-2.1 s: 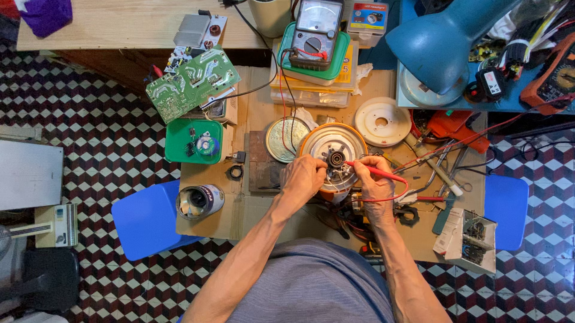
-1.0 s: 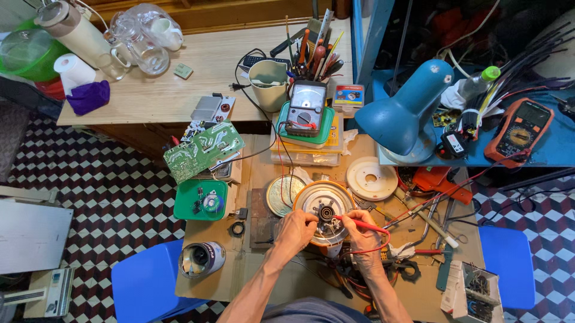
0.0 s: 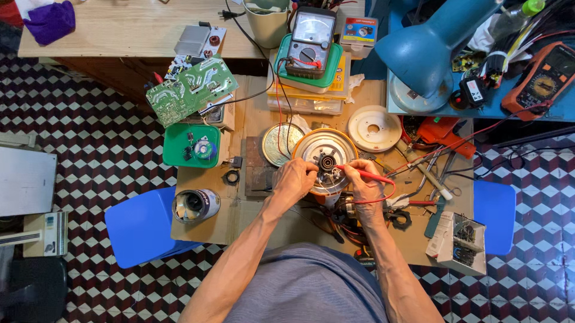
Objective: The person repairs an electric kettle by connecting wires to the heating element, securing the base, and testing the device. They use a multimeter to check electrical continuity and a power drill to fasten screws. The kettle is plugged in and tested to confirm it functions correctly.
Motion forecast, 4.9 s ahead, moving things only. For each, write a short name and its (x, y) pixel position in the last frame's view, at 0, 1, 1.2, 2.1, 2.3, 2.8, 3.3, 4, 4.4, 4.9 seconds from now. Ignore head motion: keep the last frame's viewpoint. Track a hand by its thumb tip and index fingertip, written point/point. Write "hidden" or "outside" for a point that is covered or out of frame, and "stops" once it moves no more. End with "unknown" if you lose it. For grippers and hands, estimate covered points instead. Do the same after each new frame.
black multimeter probe: (312, 171) (311, 172) (311, 174) (311, 174) (310, 174) (292, 181) (292, 182) (293, 182) (292, 183) (301, 175)
left hand: (313, 172)/(317, 169) (313, 172)/(315, 170) (313, 175)/(315, 172) (314, 175)/(316, 172) (314, 175)/(316, 172) (319, 179)/(315, 174) (319, 180)/(313, 176) (319, 179)/(311, 180) (319, 180)/(311, 179) (310, 168)/(310, 171)

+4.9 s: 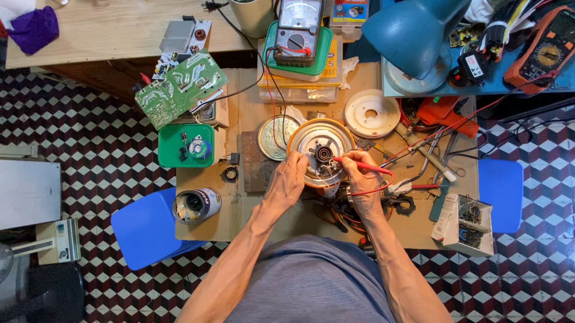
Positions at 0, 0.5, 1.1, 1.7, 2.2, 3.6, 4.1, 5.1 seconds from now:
red multimeter probe: (363, 165) (365, 165) (363, 166) (364, 162) (363, 163) (355, 177) stops
black multimeter probe: (295, 167) (290, 169) (292, 171) (287, 171) (287, 167) (274, 172) (287, 175) (293, 178)
left hand: (303, 160)/(304, 162) (307, 161)/(307, 154) (311, 164)/(311, 162) (312, 159)/(314, 164) (309, 159)/(309, 161) (300, 159)/(299, 169) (305, 172)/(302, 163) (306, 171)/(301, 161)
right hand: (346, 159)/(344, 157) (347, 158)/(346, 155) (345, 158)/(343, 157) (347, 156)/(345, 153) (347, 157)/(344, 155) (335, 171)/(336, 168) stops

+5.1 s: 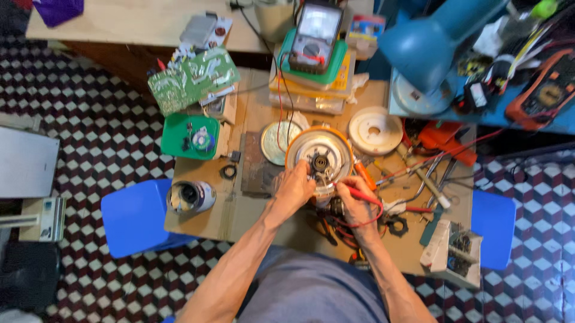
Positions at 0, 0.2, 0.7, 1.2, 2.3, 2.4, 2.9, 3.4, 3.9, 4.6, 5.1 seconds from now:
red multimeter probe: (359, 194) (359, 194) (360, 194) (362, 191) (364, 187) (359, 184) (357, 182) (355, 181) (355, 185) (352, 170) hidden
black multimeter probe: (296, 186) (295, 183) (290, 185) (292, 178) (292, 176) (294, 176) (293, 177) (293, 177) (293, 178) (287, 173) (287, 165)
left hand: (311, 181)/(306, 170) (311, 179)/(307, 168) (309, 178)/(307, 173) (309, 168)/(311, 171) (311, 168)/(312, 171) (311, 168)/(311, 170) (310, 169)/(310, 172) (311, 169)/(311, 172) (311, 170)/(311, 175) (304, 166)/(304, 170) (304, 157)/(303, 162)
right hand: (340, 186)/(340, 184) (340, 185)/(340, 182) (341, 184)/(341, 183) (342, 183)/(343, 181) (346, 173)/(347, 166) (339, 171)/(341, 165) (337, 171)/(339, 166) (336, 171)/(337, 165) (336, 171)/(336, 165) (334, 171)/(325, 174) (323, 176)/(314, 180)

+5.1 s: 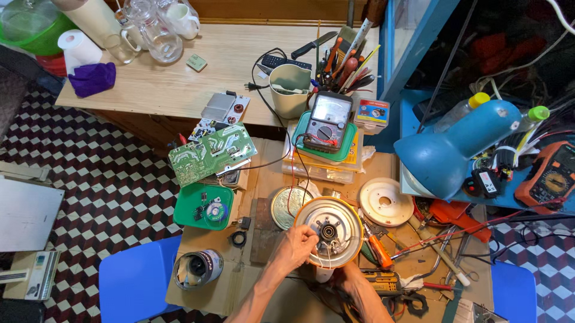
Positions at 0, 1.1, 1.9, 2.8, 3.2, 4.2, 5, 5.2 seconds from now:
orange electric kettle: (328, 231) (320, 225) (320, 225) (320, 225) (320, 225) (320, 225) (314, 221) (314, 224)
red multimeter probe: hidden (384, 269) (344, 251) (351, 254) (352, 254) (359, 272) (349, 299) (347, 305)
black multimeter probe: (299, 245) (294, 230) (299, 230) (298, 233) (298, 234) (294, 234) (287, 236) (289, 240)
left hand: (317, 238)/(316, 241) (309, 226)/(308, 230) (312, 229)/(312, 233) (312, 232)/(312, 236) (312, 232)/(311, 236) (311, 233)/(310, 236) (308, 233)/(308, 239) (308, 235)/(307, 241)
right hand: (332, 250)/(322, 253) (383, 254)/(389, 251) (335, 242)/(336, 236) (339, 242)/(340, 239) (340, 242)/(340, 239) (348, 258)/(348, 250) (331, 264)/(324, 264) (324, 262)/(318, 263)

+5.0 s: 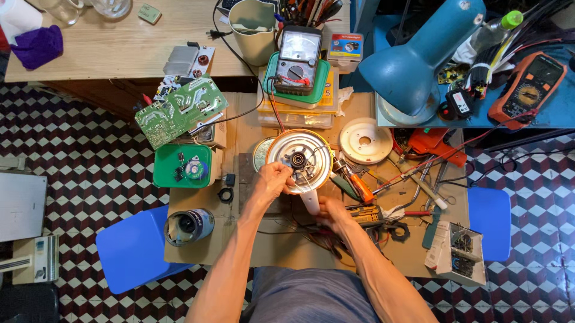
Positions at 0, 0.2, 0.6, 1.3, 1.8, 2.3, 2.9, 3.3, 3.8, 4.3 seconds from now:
orange electric kettle: (299, 161) (300, 164) (301, 166) (310, 175) (313, 174) (313, 178) stops
red multimeter probe: (334, 224) (334, 229) (332, 239) stops
black multimeter probe: (275, 179) (277, 182) (282, 189) (258, 191) (229, 207) stops
left hand: (290, 169)/(291, 175) (291, 171)/(291, 177) (296, 175)/(297, 181) (265, 182)/(269, 184) (312, 163)/(315, 155) (317, 166)/(318, 160) (319, 166)/(320, 160) (311, 164)/(319, 154) (316, 186)/(316, 164) (314, 188)/(314, 167)
right hand: (319, 198)/(313, 199) (313, 197)/(307, 199) (325, 191)/(322, 205) (342, 193)/(337, 167) (337, 193)/(335, 166) (324, 164)/(328, 157) (334, 183)/(337, 179) (331, 180)/(336, 176) stops

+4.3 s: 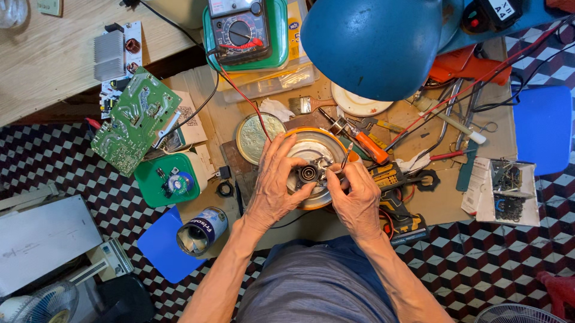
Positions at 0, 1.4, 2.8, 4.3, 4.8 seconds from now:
orange electric kettle: (311, 169) (308, 166) (318, 138) (310, 162) (318, 192)
left hand: (311, 186)/(302, 161) (304, 184)/(288, 164) (306, 155)/(304, 132) (289, 167)/(289, 158) (293, 201)/(275, 177)
right hand: (328, 173)/(336, 170) (330, 168)/(337, 169) (347, 129)/(348, 127) (339, 160)/(342, 152) (358, 196)/(365, 178)

